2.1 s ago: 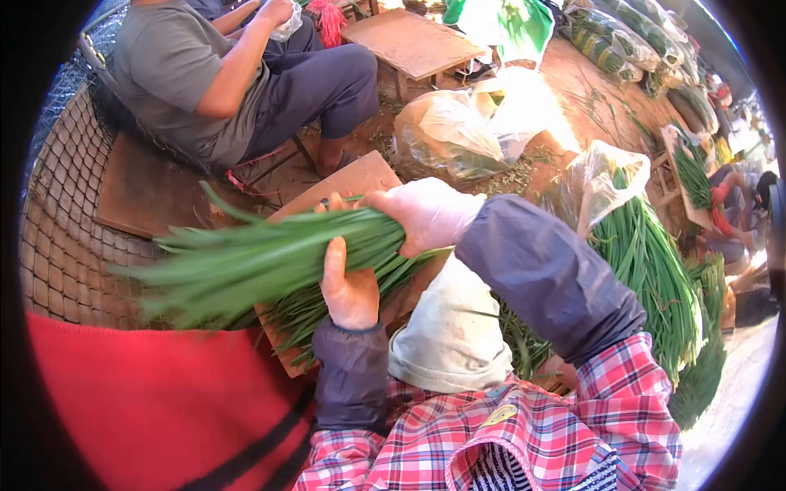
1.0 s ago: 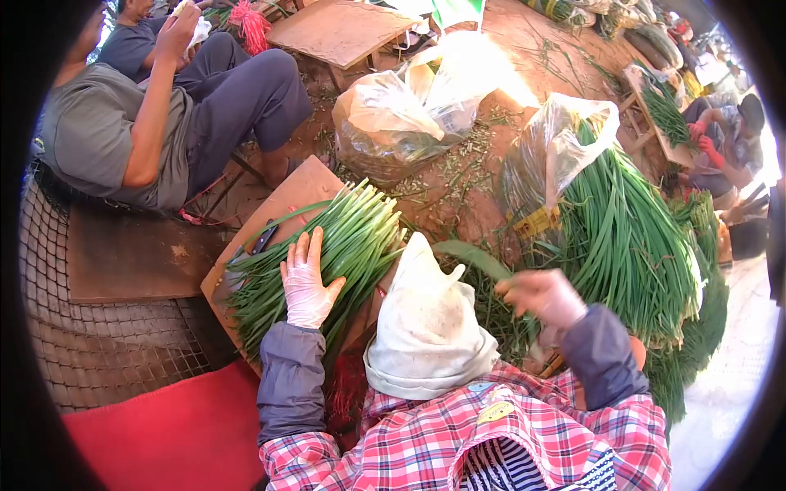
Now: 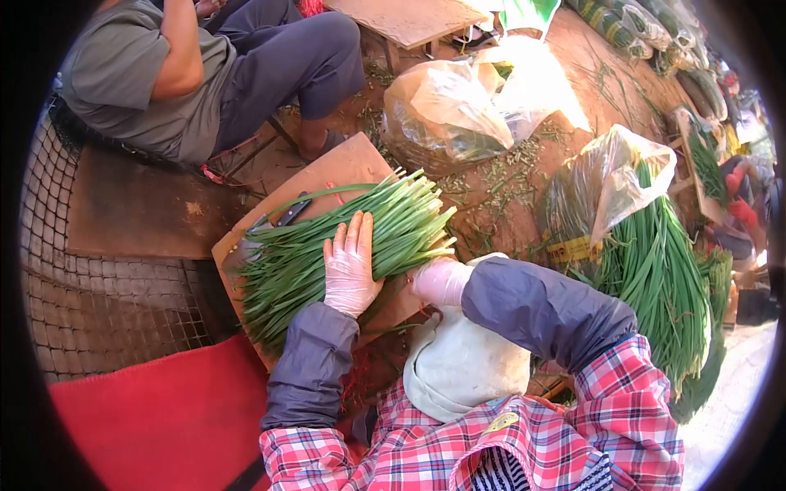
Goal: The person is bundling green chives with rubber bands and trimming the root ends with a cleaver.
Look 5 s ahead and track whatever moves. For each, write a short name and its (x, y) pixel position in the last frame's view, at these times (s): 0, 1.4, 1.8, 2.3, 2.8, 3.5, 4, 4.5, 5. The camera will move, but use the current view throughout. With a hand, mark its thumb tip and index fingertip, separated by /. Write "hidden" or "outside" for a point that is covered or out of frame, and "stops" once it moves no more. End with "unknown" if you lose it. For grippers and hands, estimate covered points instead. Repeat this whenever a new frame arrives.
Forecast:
bunch of green chives: (341, 254) (319, 255) (342, 246) (340, 267) (360, 268) (355, 275) (356, 280) (382, 278) (354, 278)
red tie band: (409, 280) hidden (397, 258) (404, 263) (405, 271) (374, 258) (387, 251) (376, 243) (392, 246)
left hand: (379, 279)/(364, 215) (383, 282)/(362, 225) (360, 188)/(360, 173) (351, 215)/(349, 211) (358, 203)/(352, 205) (376, 215)/(377, 211) (374, 226)/(375, 223) (367, 242)/(374, 234) (371, 231)/(380, 225)
right hand: (425, 293)/(422, 288) (387, 257)/(385, 243) (378, 244)/(382, 234) (392, 254)/(396, 244) (394, 259)/(398, 247) (377, 288)/(381, 282) (373, 245)/(381, 253) (376, 240)/(380, 246) (379, 241)/(386, 253)

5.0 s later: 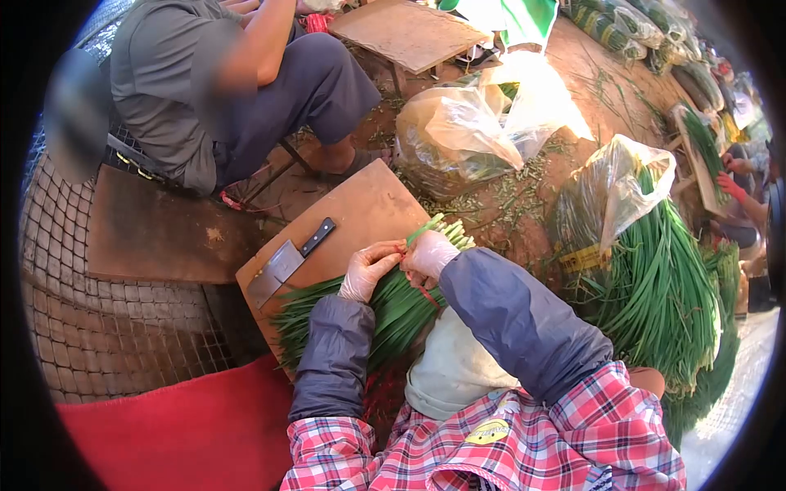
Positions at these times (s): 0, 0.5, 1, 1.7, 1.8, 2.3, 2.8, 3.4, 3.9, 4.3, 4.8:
bunch of green chives: (381, 301) (373, 290) (362, 308) (366, 294) (365, 297) (350, 324) (272, 293) (302, 236) (311, 202) (416, 251) (404, 285)
red tie band: (414, 270) (400, 277) (390, 279) (383, 278) (393, 287) (399, 288) (399, 282) (381, 305) (370, 319) (363, 328) (367, 327)
left hand: (395, 258)/(402, 252) (384, 261)/(384, 257) (412, 311)/(415, 311) (408, 298)/(357, 260) (409, 304)/(364, 261) (426, 336)/(432, 322) (371, 335)/(349, 298) (312, 322)/(324, 295) (333, 282)/(348, 264) (353, 294)/(340, 276) (319, 332)/(307, 315)
right hand: (402, 266)/(409, 276) (409, 269)/(388, 243) (429, 286)/(396, 249) (396, 300)/(399, 313) (408, 326)/(404, 326) (343, 262)/(340, 214) (380, 315)/(389, 239) (390, 336)/(380, 261) (382, 318)/(379, 269) (366, 352)/(377, 347) (409, 332)/(399, 325)

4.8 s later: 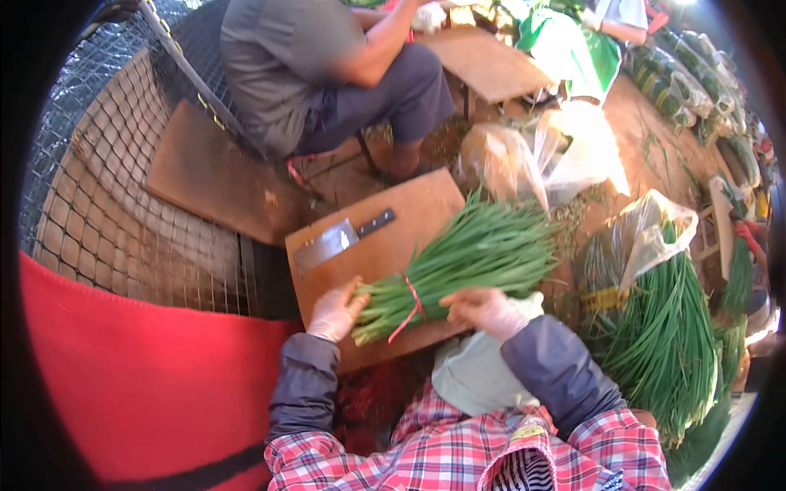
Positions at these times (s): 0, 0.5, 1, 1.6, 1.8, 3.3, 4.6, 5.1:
bunch of green chives: (457, 270) (457, 267) (461, 263) (477, 263) (479, 262) (467, 256) (347, 297) (362, 284)
cleaver with black handle: (341, 238) (341, 238) (341, 238) (341, 238) (341, 238) (341, 238) (338, 243) (436, 210)
red tie band: (414, 301) (406, 291) (409, 292) (411, 276) (416, 302) (420, 317) hidden hidden
left hand: (366, 297)/(355, 281) (391, 326)/(375, 276) (396, 346)/(383, 289) (426, 330)/(410, 291) (425, 331)/(413, 289) (445, 277)/(441, 250) (419, 314)/(399, 253) (412, 292)/(391, 238)
right hand: (455, 308)/(445, 302) (413, 317)/(406, 312) (417, 307)/(406, 305) (400, 265)/(394, 265) (429, 262)/(424, 238) (575, 350)/(578, 338) (382, 237)/(367, 218) (485, 227)/(471, 216)

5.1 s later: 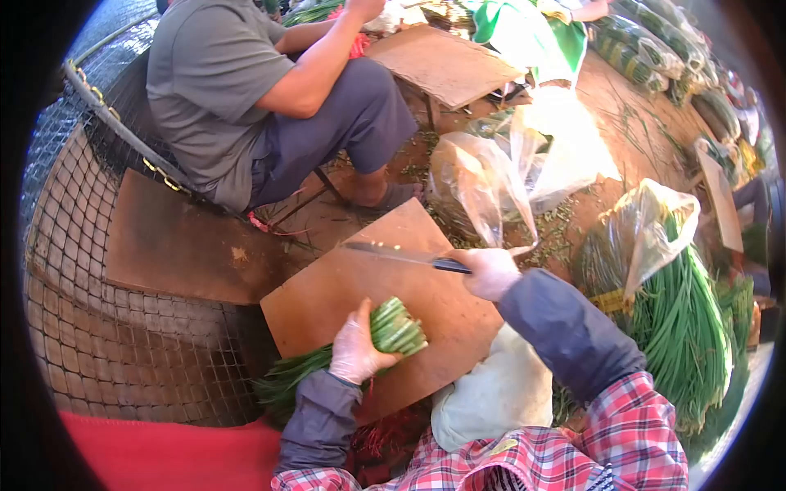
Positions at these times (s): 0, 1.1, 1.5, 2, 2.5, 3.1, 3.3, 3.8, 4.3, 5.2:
bunch of green chives: (344, 356) (369, 343) (367, 345) (358, 349) (369, 335) (382, 368) (372, 399) (408, 401) (531, 401) (562, 349)
cleaver with black handle: (411, 255) (450, 292) (447, 292) (429, 282) (417, 277) (433, 277) (372, 309) (366, 317) (366, 317) hidden
red tie band: hidden hidden hidden hidden hidden (362, 395) (352, 427) (394, 424) (499, 384) (412, 189)
left hand: (399, 355)/(366, 300) (430, 330)/(401, 277) (430, 330)/(402, 278) (427, 330)/(405, 285) (433, 333)/(410, 280) (373, 386)/(370, 332) (338, 401)/(360, 367) (379, 385)/(405, 375) (515, 367)/(522, 361) (589, 183)/(574, 144)
right hand: (469, 270)/(451, 259) (498, 333)/(490, 314) (486, 334)/(487, 329) (454, 314)/(460, 314) (443, 312)/(443, 313) (461, 304)/(458, 296) (396, 318)/(387, 310) (464, 282)/(458, 270) (567, 379)/(578, 353) (599, 418)/(599, 410)

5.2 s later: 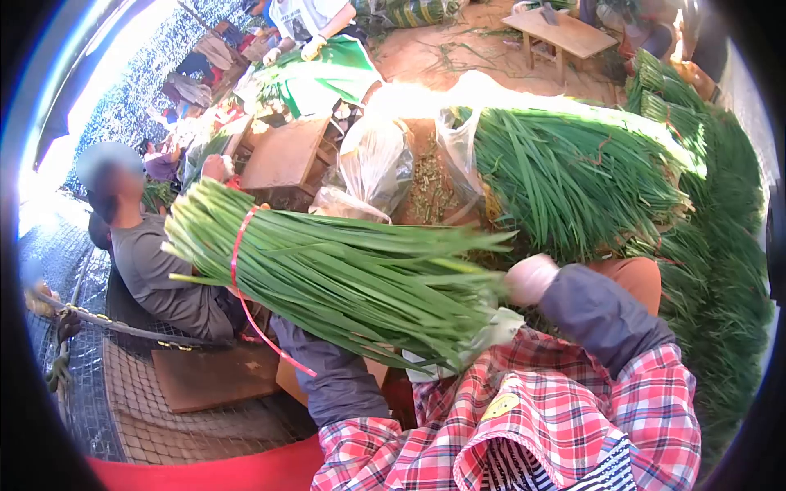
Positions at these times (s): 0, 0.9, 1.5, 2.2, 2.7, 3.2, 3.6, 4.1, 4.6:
bunch of green chives: (338, 276) (678, 141) (743, 204) (689, 211) (684, 173) (684, 173) hidden hidden hidden
red tie band: (236, 264) (602, 152) (729, 194) (674, 206) hidden hidden hidden hidden hidden
left hand: (240, 222)/(261, 196) (601, 243)/(570, 157) (491, 245)/(486, 228) (508, 251)/(501, 240) unknown
right hand: (503, 296)/(507, 290) (655, 224)/(657, 160) (742, 219)/(746, 186) (688, 237)/(688, 223) unknown

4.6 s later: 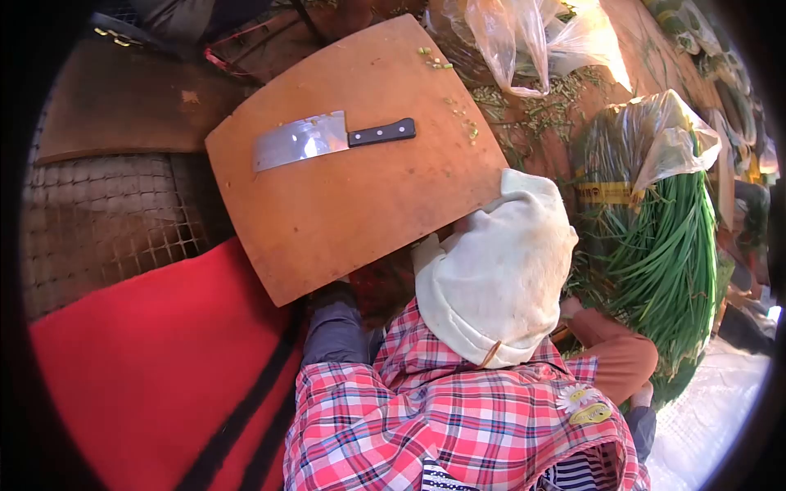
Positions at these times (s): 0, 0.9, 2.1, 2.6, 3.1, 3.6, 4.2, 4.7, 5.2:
cleaver with black handle: (329, 137) (329, 137) (329, 137) (301, 147) (278, 166) stops
red tie band: hidden (333, 307) (457, 210) (459, 71) (413, 82) (419, 179) hidden hidden hidden
clear plastic sack with yellow label: (639, 153) (639, 153) (639, 153) (639, 153) (639, 153) (639, 153) (675, 130) (662, 107) (689, 135)
left hand: (347, 254)/(341, 254) (334, 295)/(337, 295) (409, 159)/(422, 153) (350, 150)/(342, 125) (406, 153)/(407, 119) (404, 150)/(401, 106) (684, 177)/(703, 167) (677, 118)/(677, 94) (682, 217)/(668, 190)
right hand: (633, 379)/(635, 373) (649, 357)/(649, 353) (407, 177)/(406, 171) (433, 180)/(417, 142) (416, 204)/(404, 179) (604, 265)/(613, 203) (669, 209)/(709, 203) (675, 208)/(703, 204) (685, 220)/(708, 210)

